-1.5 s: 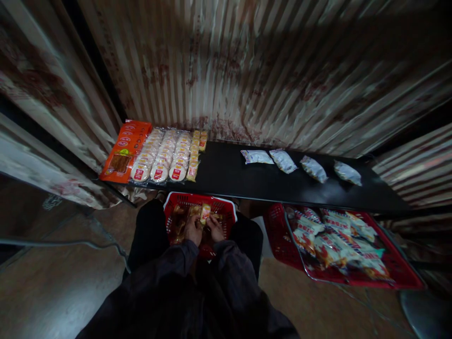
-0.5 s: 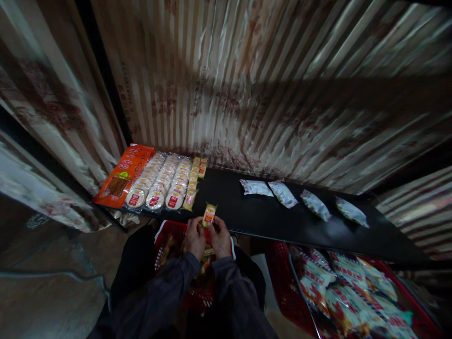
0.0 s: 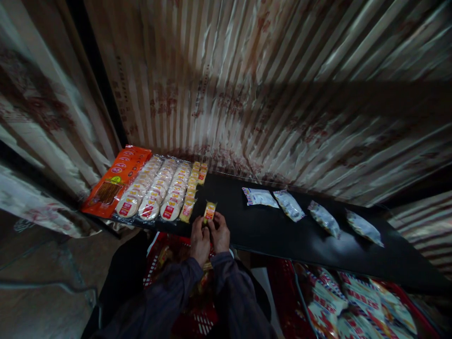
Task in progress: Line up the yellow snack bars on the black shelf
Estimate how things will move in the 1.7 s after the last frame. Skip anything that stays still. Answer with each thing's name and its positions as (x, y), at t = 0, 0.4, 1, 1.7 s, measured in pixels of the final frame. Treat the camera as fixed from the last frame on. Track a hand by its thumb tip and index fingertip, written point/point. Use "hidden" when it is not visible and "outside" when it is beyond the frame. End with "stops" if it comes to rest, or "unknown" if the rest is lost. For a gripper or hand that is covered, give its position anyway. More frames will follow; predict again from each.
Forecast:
yellow snack bar with red label: (210, 212) (208, 203) (205, 190) (202, 183)
left hand: (204, 228)/(205, 218) (207, 220)/(208, 211) (208, 207)/(208, 198) (206, 197)/(204, 189)
right hand: (210, 219)/(212, 213) (208, 211)/(211, 205) (206, 197)/(208, 192) (203, 189)/(204, 185)

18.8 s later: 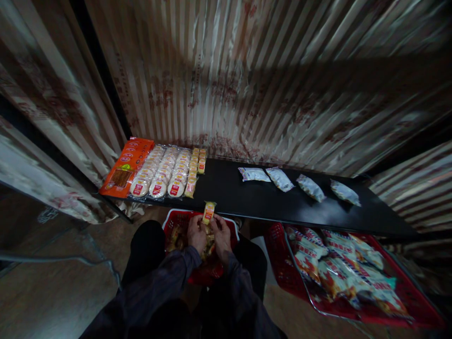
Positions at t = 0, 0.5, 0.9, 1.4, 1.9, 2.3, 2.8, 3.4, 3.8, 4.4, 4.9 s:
yellow snack bar with red label: (209, 213) (209, 200) (208, 194) (207, 188) (206, 184) (205, 179) (205, 175) (203, 171) stops
left hand: (201, 224)/(205, 218) (203, 215)/(205, 206) (202, 208)/(205, 200) (202, 201)/(205, 196) (205, 197)/(207, 192) (206, 193)/(207, 187) (207, 188)/(207, 182) (206, 185)/(206, 179) stops

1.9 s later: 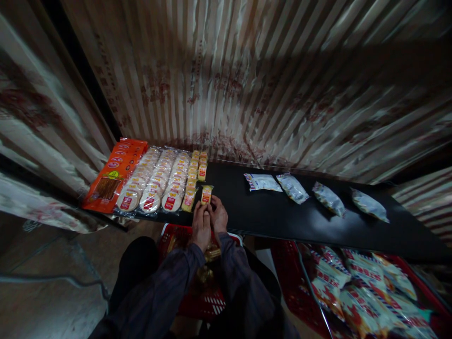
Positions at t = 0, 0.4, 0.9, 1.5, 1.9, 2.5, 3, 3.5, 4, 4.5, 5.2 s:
yellow snack bar with red label: (206, 196) (206, 189) (205, 183) (203, 179) (203, 177) (202, 177) (202, 177) (202, 174) stops
left hand: (205, 212)/(208, 205) (207, 208)/(208, 199) (207, 201)/(208, 193) (207, 197)/(206, 188) (207, 195)/(206, 188) (206, 194)/(206, 187) (206, 194)/(204, 186) (205, 193)/(203, 185) (205, 192)/(203, 185) (205, 193)/(203, 185) (211, 206)/(216, 201)
right hand: (208, 204)/(209, 197) (208, 199)/(209, 191) (207, 194)/(208, 187) (206, 189)/(206, 182) (206, 188)/(207, 182) (207, 185)/(206, 181) (206, 183)/(207, 177) (204, 182)/(207, 173) (203, 179)/(207, 171) (203, 181)/(206, 174) (214, 199)/(212, 192)

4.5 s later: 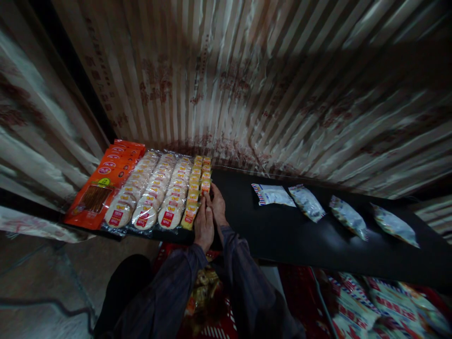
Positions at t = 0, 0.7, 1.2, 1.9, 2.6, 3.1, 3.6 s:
left hand: (208, 208)/(205, 197) (215, 225)/(220, 217) (206, 205)/(203, 185) (200, 192)/(200, 182) (201, 191)/(201, 181) (201, 191)/(200, 180) (220, 237)/(226, 223)
right hand: (205, 192)/(209, 183) (218, 214)/(215, 205) (223, 188)/(222, 182) (214, 179)/(213, 174) (215, 174)/(213, 170) (219, 169)/(216, 166) (228, 193)/(224, 188)

